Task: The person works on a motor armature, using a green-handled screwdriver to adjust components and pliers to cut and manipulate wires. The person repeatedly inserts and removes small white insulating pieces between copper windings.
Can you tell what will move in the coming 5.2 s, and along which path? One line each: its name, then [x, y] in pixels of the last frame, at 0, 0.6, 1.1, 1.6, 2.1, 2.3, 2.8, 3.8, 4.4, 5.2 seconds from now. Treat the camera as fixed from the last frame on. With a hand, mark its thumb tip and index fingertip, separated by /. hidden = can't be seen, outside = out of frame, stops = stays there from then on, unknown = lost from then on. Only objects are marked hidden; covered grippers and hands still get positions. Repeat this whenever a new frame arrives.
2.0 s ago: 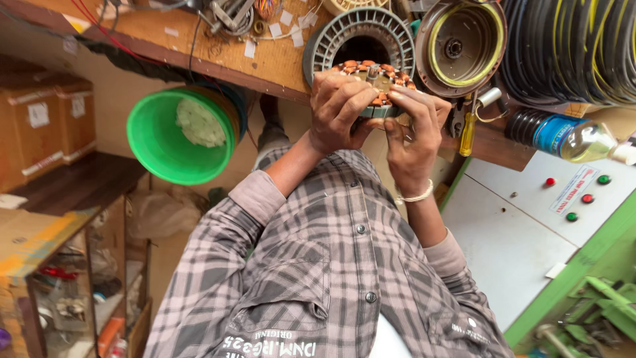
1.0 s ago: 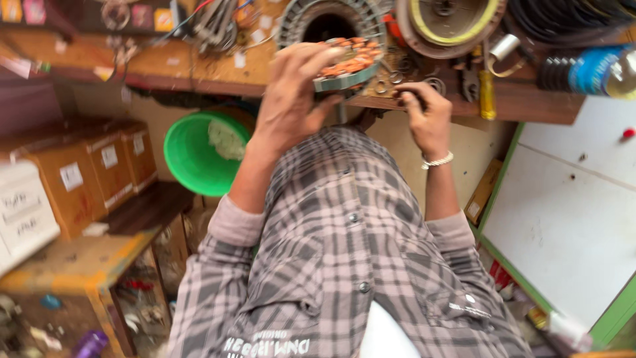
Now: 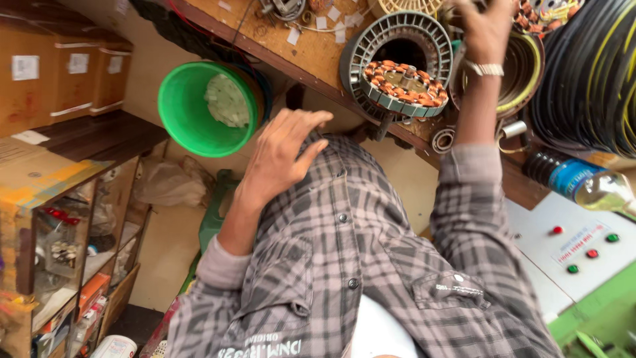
motor armature with copper windings: [403, 88] [410, 114] [405, 109] [402, 105] [397, 102] [399, 103] [402, 96] [394, 90] [395, 85] [389, 94]
green-handled screwdriver: [455, 55] [467, 167] [456, 156] [447, 143] [441, 135] [426, 149] [472, 128] [450, 127] stops
left hand: [326, 145]/[329, 113] [390, 142]/[410, 118] [386, 135]/[409, 109] [374, 124]/[406, 110] [375, 122]/[403, 108] [376, 123]/[405, 109] [397, 113]/[408, 83] [397, 112]/[405, 79] [400, 107]/[407, 74] [395, 113]/[402, 81]
right hand: [471, 1]/outside [460, 169]/[474, 152] [430, 141]/[455, 139] [418, 127]/[436, 123] [409, 121]/[423, 119] [405, 121]/[416, 120] [442, 117]/[471, 111] [419, 107]/[433, 103] [420, 104]/[437, 103] [418, 112]/[438, 108]

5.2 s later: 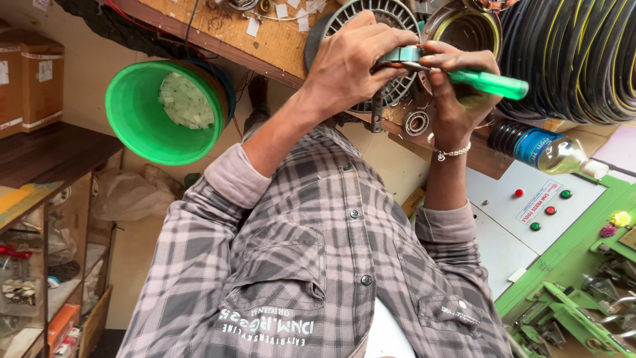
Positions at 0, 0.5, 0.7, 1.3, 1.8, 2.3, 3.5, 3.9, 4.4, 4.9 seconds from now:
motor armature with copper windings: [392, 57] [391, 55] [387, 53] [406, 61] [400, 63] [415, 56] [406, 60] [405, 65] [399, 63] [405, 58]
green-handled screwdriver: [467, 78] [463, 81] [458, 81] [432, 71] hidden hidden hidden hidden hidden hidden
left hand: [405, 73]/[414, 37] [396, 75]/[407, 39] [396, 70]/[405, 34] [399, 71]/[414, 43] [379, 74]/[394, 45] [401, 70]/[417, 42] [401, 84]/[424, 59] [402, 91]/[421, 63] [396, 93]/[412, 53] [376, 93]/[376, 49]
right hand: [433, 67]/[452, 61] [419, 68]/[430, 62] [417, 69]/[430, 64] [415, 94]/[420, 87] [424, 83]/[438, 56] [420, 84]/[443, 52] [411, 84]/[414, 83] [410, 86]/[415, 87] [398, 79]/[408, 83] [422, 91]/[429, 85]

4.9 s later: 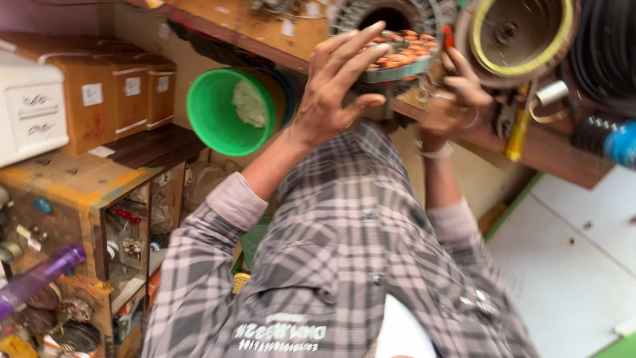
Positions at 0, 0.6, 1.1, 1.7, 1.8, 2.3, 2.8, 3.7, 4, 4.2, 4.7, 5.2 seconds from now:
motor armature with copper windings: [396, 56] [348, 67] stops
metal scissors: hidden hidden hidden [418, 160] [458, 147] [377, 171] [313, 115] [331, 121] [331, 105] [318, 122] stops
small white insulating paper piece: [313, 9] [280, 34] [293, 40] [289, 71] [286, 76] [283, 71] [283, 79] [259, 55] [278, 79] [282, 83] stops
left hand: [375, 92]/[370, 48] [318, 50]/[298, 9] [291, 81]/[287, 42] [274, 78]/[284, 64] [275, 76]/[278, 67] [265, 71]/[267, 60] [269, 76]/[277, 72] [248, 68]/[254, 60] [268, 87]/[268, 64] [266, 85]/[271, 74] [268, 85]/[271, 78] [269, 84]/[273, 80]
right hand: [448, 88]/[453, 80] [417, 104]/[438, 99] [402, 121]/[424, 100] [404, 154]/[427, 135] [405, 161]/[425, 145] [336, 180]/[351, 152] [299, 191]/[290, 154] [300, 176]/[301, 151] [297, 175]/[296, 137] [298, 187]/[292, 146] stops

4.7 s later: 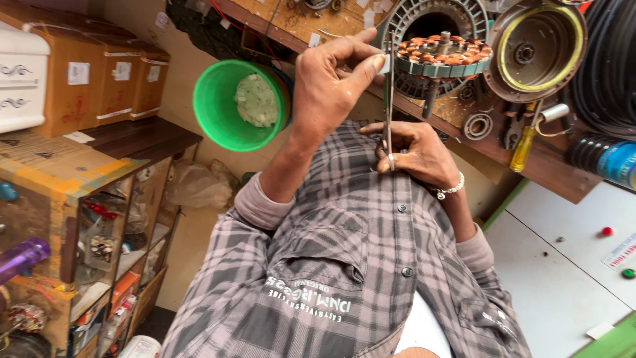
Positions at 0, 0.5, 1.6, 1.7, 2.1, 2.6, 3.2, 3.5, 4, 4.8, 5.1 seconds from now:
metal scissors: [389, 107] [390, 111] [434, 101] stops
small white insulating paper piece: [384, 64] [387, 63] [383, 63] [390, 75] [422, 127] [424, 126] [434, 118] [444, 122] [412, 132] [406, 131] [417, 128]
left hand: [376, 60]/[378, 55] [380, 59]/[382, 56] [373, 67]/[375, 53] [380, 77]/[381, 68] [418, 127]/[418, 121] [416, 128]/[416, 127] [429, 124]/[431, 115] [439, 127]/[442, 117] [407, 133]/[407, 130] [400, 129]/[397, 127] [412, 131]/[413, 124]
right hand: [374, 171]/[364, 134] [375, 173]/[364, 133] [464, 92]/[459, 78] [492, 88]/[488, 72] [425, 126]/[434, 120] [429, 130]/[438, 126] [435, 119]/[438, 116] [439, 122]/[449, 111] [414, 135]/[426, 131] [410, 131]/[415, 123] [416, 128]/[424, 123]

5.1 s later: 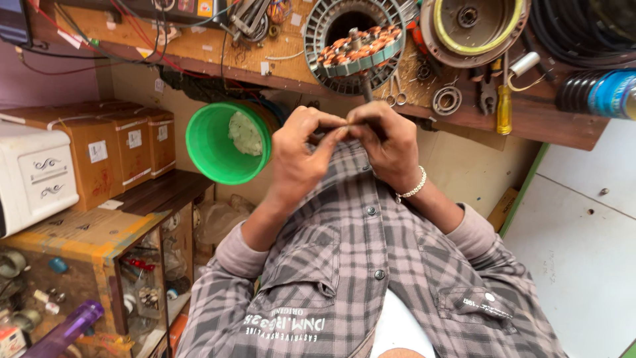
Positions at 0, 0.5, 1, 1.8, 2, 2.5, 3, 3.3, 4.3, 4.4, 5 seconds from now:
motor armature with copper windings: [360, 51] [360, 51] [360, 51] [348, 32] [347, 28] [345, 24] [349, 30] [351, 34] [356, 27] [361, 25] [360, 30]
small white insulating paper piece: [347, 127] [350, 148] [397, 93] [359, 47] [355, 51] [370, 17] [361, 27] [364, 32] [352, 26] hidden hidden
left hand: [341, 131]/[339, 125] [349, 156]/[344, 140] [364, 112]/[361, 72] [353, 48]/[352, 4] [353, 40]/[354, 7] [350, 37]/[352, 4] [355, 42]/[353, 8] [357, 40]/[353, 5] [359, 35]/[357, 9] [359, 36]/[358, 12] [356, 46]/[359, 14]
right hand: [349, 127]/[354, 120] [355, 143]/[359, 137] [400, 93]/[405, 87] [367, 44]/[368, 40] [364, 45]/[365, 40] [373, 15]/[375, 12] [371, 27]/[370, 22] [367, 32]/[370, 25] [366, 33]/[355, 26] [369, 34]/[355, 24] [376, 45]/[358, 27]

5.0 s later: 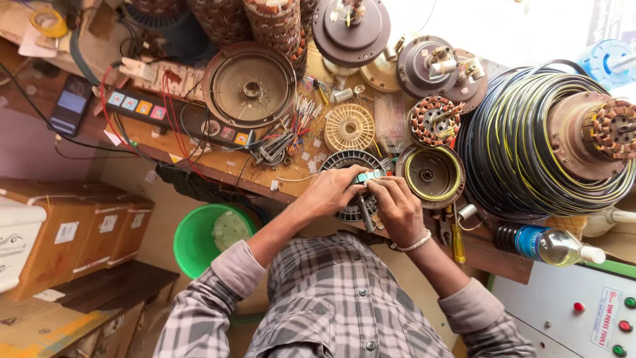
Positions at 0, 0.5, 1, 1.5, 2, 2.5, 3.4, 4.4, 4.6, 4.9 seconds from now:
motor armature with copper windings: [366, 178] [352, 188] [356, 190] [360, 188] [358, 186] [358, 184] [383, 190] [371, 195] [370, 194] [371, 199]
left hand: [364, 188]/[367, 169] [353, 209]/[362, 182] [367, 213]/[358, 186] [368, 207]/[358, 185] [369, 205]/[360, 184] [371, 202]/[360, 186] [382, 211]/[392, 183] [365, 214]/[370, 190] stops
right hand: [380, 191]/[370, 179] [363, 206]/[369, 190] [362, 208]/[372, 188] [365, 204]/[372, 188] [366, 204]/[376, 181] [367, 199]/[374, 183] [416, 222]/[411, 217] [419, 212]/[414, 208] [419, 209]/[413, 205] [390, 212]/[392, 196]

